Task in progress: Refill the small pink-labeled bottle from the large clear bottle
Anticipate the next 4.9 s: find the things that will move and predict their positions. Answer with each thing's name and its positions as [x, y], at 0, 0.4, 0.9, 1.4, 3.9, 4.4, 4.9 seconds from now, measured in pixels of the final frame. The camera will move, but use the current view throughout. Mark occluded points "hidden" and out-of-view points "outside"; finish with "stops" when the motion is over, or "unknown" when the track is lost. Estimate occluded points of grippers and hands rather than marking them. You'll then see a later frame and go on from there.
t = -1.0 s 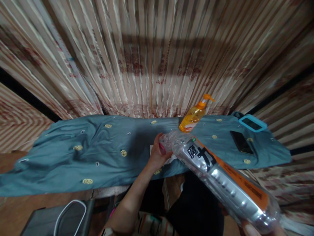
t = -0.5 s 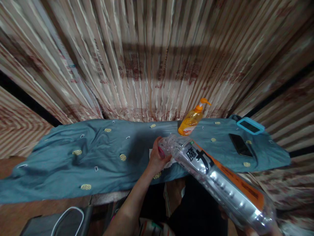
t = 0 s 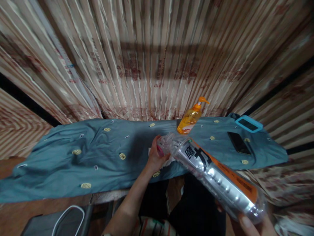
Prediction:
large clear bottle with orange and silver label: hidden [214, 172] [214, 172] [215, 171] [209, 166] [206, 161] [203, 158]

